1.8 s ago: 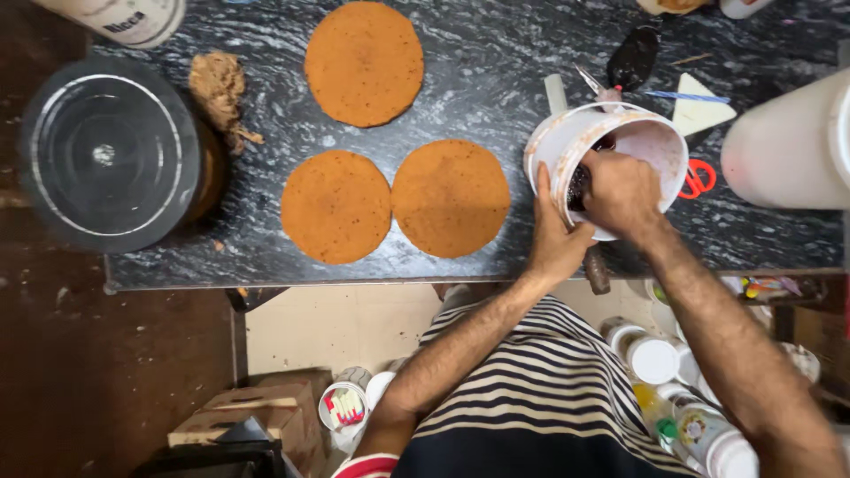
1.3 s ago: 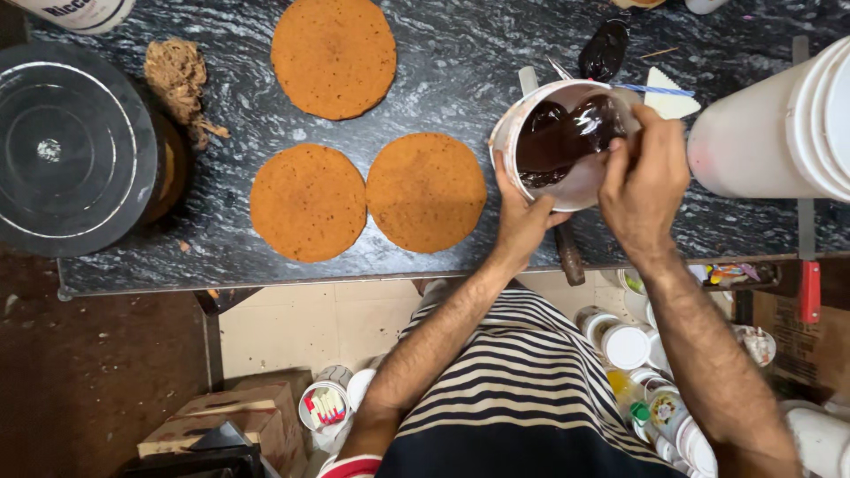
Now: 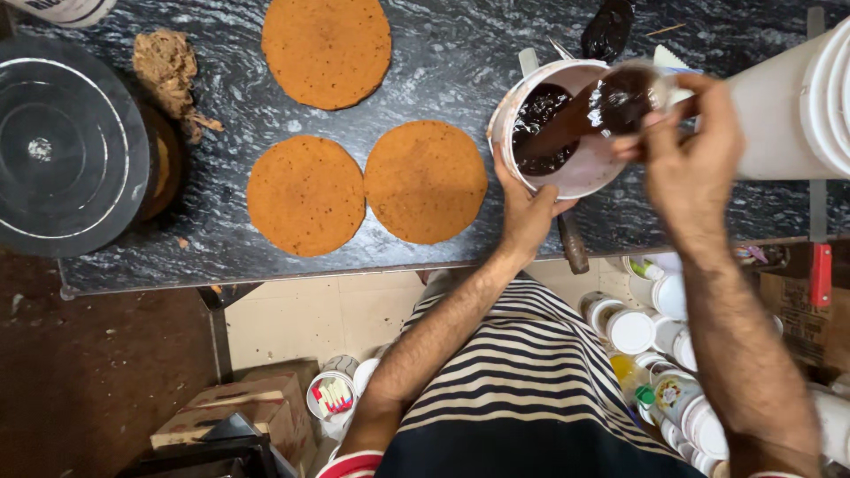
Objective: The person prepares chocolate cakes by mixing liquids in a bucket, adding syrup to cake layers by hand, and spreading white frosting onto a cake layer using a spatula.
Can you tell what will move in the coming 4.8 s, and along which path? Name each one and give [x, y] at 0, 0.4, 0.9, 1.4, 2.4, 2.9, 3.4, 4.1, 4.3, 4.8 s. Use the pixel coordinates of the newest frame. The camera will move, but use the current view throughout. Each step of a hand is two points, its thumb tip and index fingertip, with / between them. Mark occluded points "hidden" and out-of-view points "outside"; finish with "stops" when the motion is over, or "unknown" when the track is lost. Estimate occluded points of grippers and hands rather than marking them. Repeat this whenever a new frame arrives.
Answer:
white plastic syrup bucket: [559, 131] [562, 124] [566, 134] [574, 142] [565, 115] [578, 127] [569, 123] [579, 125] [587, 119] [576, 118]
clear plastic cup: [630, 101] [608, 102] [582, 104] [559, 139] [571, 118] [577, 106] [590, 107] [575, 102] [580, 101] [593, 100]
left hand: [553, 193]/[499, 142] [551, 187]/[501, 139] [555, 198]/[501, 147] [560, 204]/[506, 150] [559, 175]/[501, 133] [569, 191]/[511, 146] [567, 187]/[511, 144] [567, 195]/[514, 147] [578, 190]/[519, 146] [569, 179]/[509, 136]
right hand: [654, 110]/[665, 82] [805, 102]/[834, 62] [588, 145]/[571, 119] [549, 140]/[552, 123] [776, 88]/[794, 61] [570, 144]/[555, 111] [607, 119]/[616, 96] [585, 126]/[577, 108] [580, 142]/[569, 119] [617, 112]/[623, 85]

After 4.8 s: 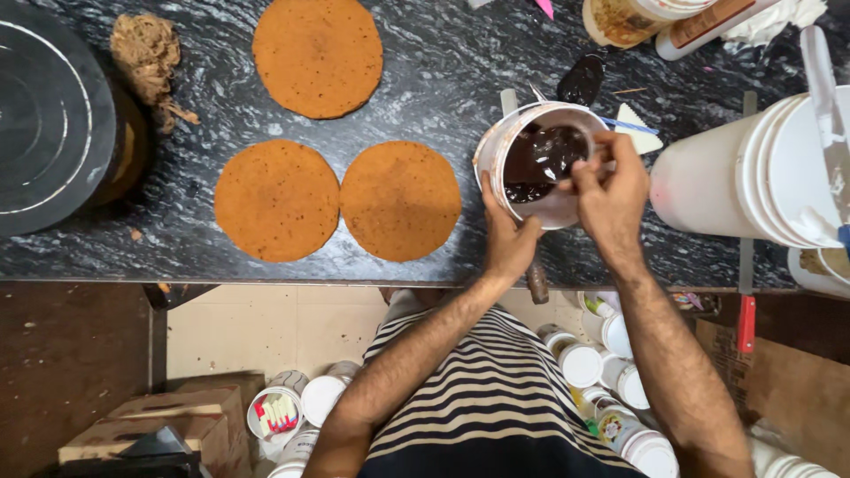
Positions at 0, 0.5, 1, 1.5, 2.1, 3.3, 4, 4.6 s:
white plastic syrup bucket: [545, 165] [545, 170] [546, 175] [562, 169] [556, 133] [503, 84] [414, 136] [414, 136]
clear plastic cup: [562, 151] [794, 66] [556, 149] [599, 132] [658, 109] [546, 88] [465, 156] [455, 151]
round sponge cake layer: [401, 200] [401, 200] [401, 200] [401, 200] [401, 200] [401, 200] [357, 215] [363, 195]
left hand: [533, 220]/[481, 171] [528, 225]/[479, 175] [528, 231]/[481, 179] [541, 236]/[494, 183] [535, 206]/[484, 160] [524, 147]/[478, 108] [378, 246]/[327, 245] [383, 207]/[340, 190]
right hand: [581, 165]/[589, 143] [789, 142]/[824, 114] [579, 178]/[568, 163] [539, 177]/[533, 163] [679, 148]/[696, 117] [567, 91]/[564, 73] [485, 160]/[481, 131] [474, 152]/[470, 134]

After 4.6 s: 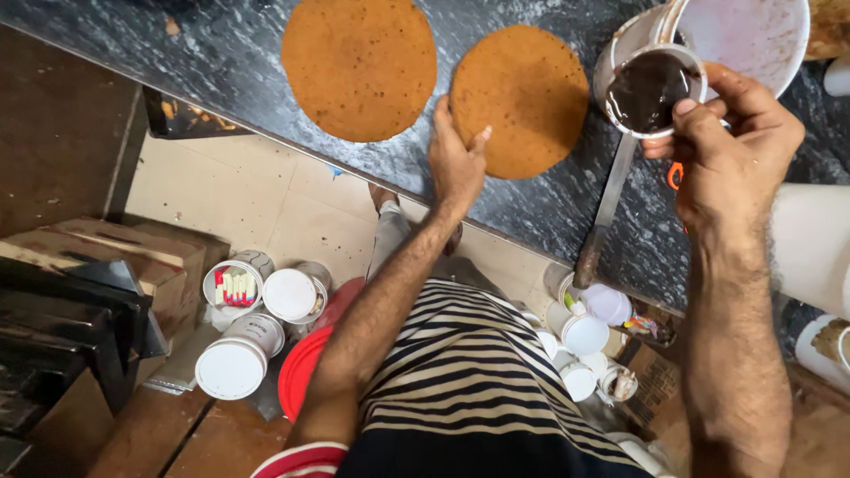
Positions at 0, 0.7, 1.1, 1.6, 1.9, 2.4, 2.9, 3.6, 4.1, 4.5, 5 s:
clear plastic cup: [656, 92] [679, 54] [664, 118] [675, 62] [726, 60] [644, 117] [702, 20] [622, 115] [639, 1] [707, 52] [622, 137]
left hand: [490, 131]/[449, 92] [546, 136]/[488, 60] [558, 219]/[533, 122] [544, 151]/[479, 59] [565, 166]/[539, 59] [529, 172]/[467, 81] [548, 117]/[487, 9] [529, 174]/[467, 84] [520, 131]/[471, 22] [568, 189]/[567, 78] [535, 206]/[478, 126]
right hand: [685, 101]/[688, 78] [711, 69]/[720, 43] [701, 127]/[713, 97] [702, 80]/[714, 52] [746, 85]/[776, 49] [674, 126]/[689, 91] [729, 45]/[758, 13] [651, 129]/[663, 107] [662, 20]/outside [737, 87]/[758, 50] [649, 150]/[666, 136]

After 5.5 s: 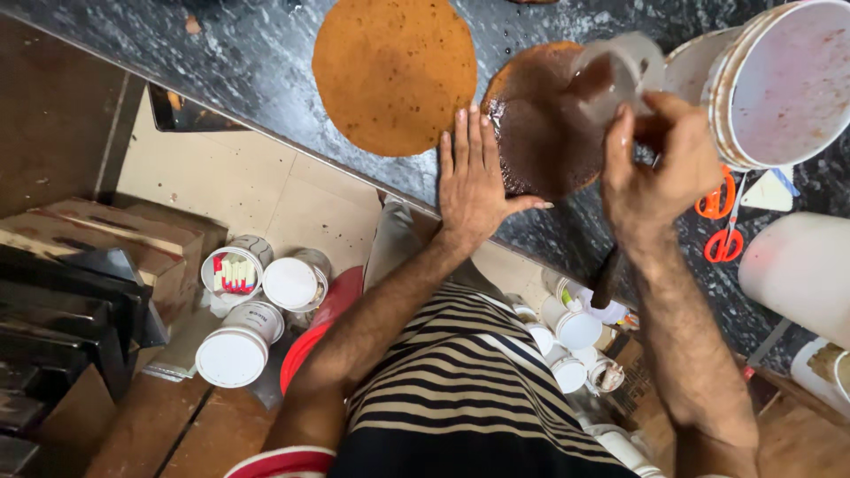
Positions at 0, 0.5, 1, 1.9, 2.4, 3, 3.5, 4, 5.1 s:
white plastic syrup bucket: [764, 86] [764, 86] [817, 100] outside outside stops
clear plastic cup: [614, 80] [753, 82] [731, 81] [747, 71] outside outside outside outside outside
left hand: [546, 206]/[481, 116] [580, 207]/[535, 116] [658, 155]/[648, 60] [671, 91]/[668, 17] outside [490, 3]/outside [502, 29]/outside [480, 42]/outside [459, 27]/outside
right hand: [631, 107]/[651, 94] [742, 128]/[752, 142] [730, 107]/[749, 84] [778, 94]/[787, 57] outside outside outside outside outside

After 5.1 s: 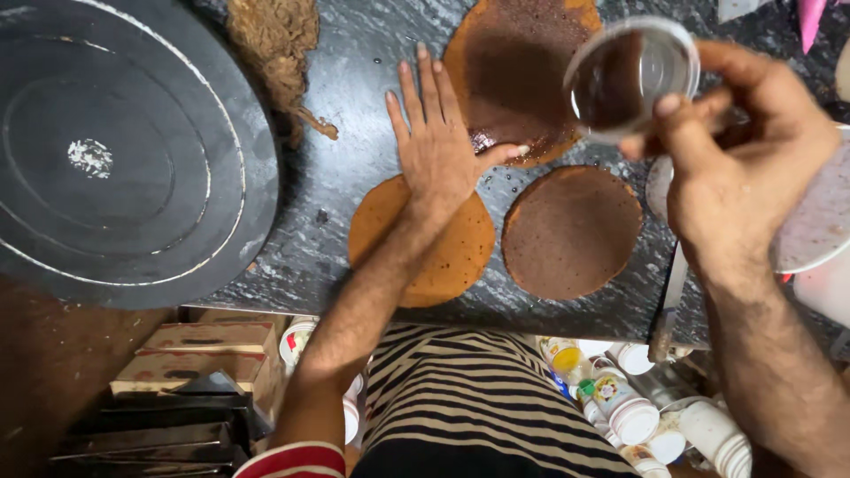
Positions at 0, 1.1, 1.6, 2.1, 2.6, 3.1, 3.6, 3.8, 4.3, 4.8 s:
clear plastic cup: [632, 80] [656, 97] [563, 62] outside [639, 56] [738, 55] [768, 151] [756, 149] [756, 146] [771, 137]
round sponge cake layer: [526, 78] [526, 78] [526, 78] [526, 78] [526, 78] [526, 78] [531, 28] [579, 32] outside [463, 2]
left hand: [521, 154]/[430, 67] [542, 234]/[501, 127] [496, 150]/[412, 60] [522, 118]/outside [520, 180]/[438, 80] [562, 226]/[493, 125] outside outside outside unknown
right hand: [672, 96]/[688, 57] [697, 118]/[702, 88] [603, 79]/[621, 57] outside [689, 89]/[699, 69] [731, 141]/[740, 138] [786, 180]/[801, 180] [781, 179]/[794, 180] [781, 175]/[793, 178] [792, 174]/[804, 167]

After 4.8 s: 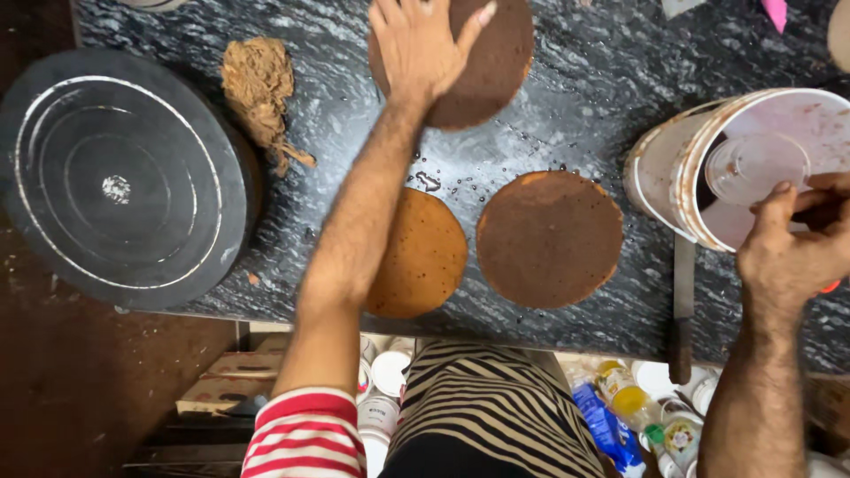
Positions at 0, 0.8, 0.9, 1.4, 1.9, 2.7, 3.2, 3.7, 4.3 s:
white plastic syrup bucket: [744, 169] [728, 202] [744, 222] [780, 244] [707, 171] [674, 228] stops
clear plastic cup: [756, 170] [752, 191] [747, 184] [794, 197] outside [501, 292] [405, 265] [439, 216] [392, 301]
right hand: [784, 206]/[795, 198] [771, 198]/[802, 191] [754, 200]/[772, 188] [720, 198]/[714, 184] outside [528, 299]/[528, 284] [423, 269]/[421, 254] [474, 231]/[470, 206] [414, 306]/[405, 287]

